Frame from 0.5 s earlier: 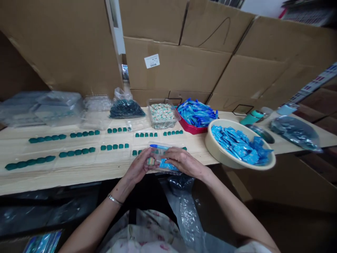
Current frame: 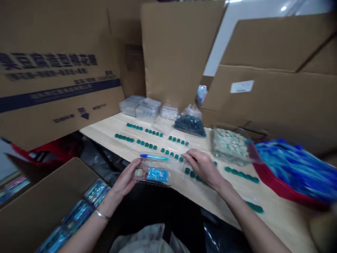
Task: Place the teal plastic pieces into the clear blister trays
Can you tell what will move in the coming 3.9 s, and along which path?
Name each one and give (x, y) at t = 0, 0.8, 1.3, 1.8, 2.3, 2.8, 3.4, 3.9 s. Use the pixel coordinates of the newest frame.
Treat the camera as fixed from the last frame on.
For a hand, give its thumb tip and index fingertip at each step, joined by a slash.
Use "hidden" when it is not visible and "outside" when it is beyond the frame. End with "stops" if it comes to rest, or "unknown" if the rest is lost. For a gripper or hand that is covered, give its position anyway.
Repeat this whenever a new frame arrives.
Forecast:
clear blister tray: (154, 173) (95, 173) (99, 169) (102, 171) (105, 168) (123, 172) (121, 163) (120, 165)
slim blue tube: (154, 157) (93, 164) (97, 160) (95, 162) (101, 159) hidden hidden hidden
light blue sachet: (158, 175) (102, 174) (105, 171) (105, 173) (111, 170) (127, 175) (126, 166) (126, 167)
clear blister cover with teal pieces: (124, 138) (124, 138) (118, 139) (111, 164) (119, 153) (135, 160) (130, 155) (129, 158)
left hand: (141, 162)/(144, 159) (81, 175)/(82, 171) (84, 170)/(88, 166) (80, 172)/(85, 169) (87, 168)/(94, 165) (103, 158)/(117, 160) (102, 157)/(114, 157) (108, 159)/(112, 156)
right hand: (185, 155)/(183, 159) (123, 152)/(118, 144) (117, 133)/(117, 135) (109, 152)/(111, 154) (110, 138)/(109, 136) (110, 163)/(111, 159) (126, 145)/(123, 147) (126, 147)/(125, 147)

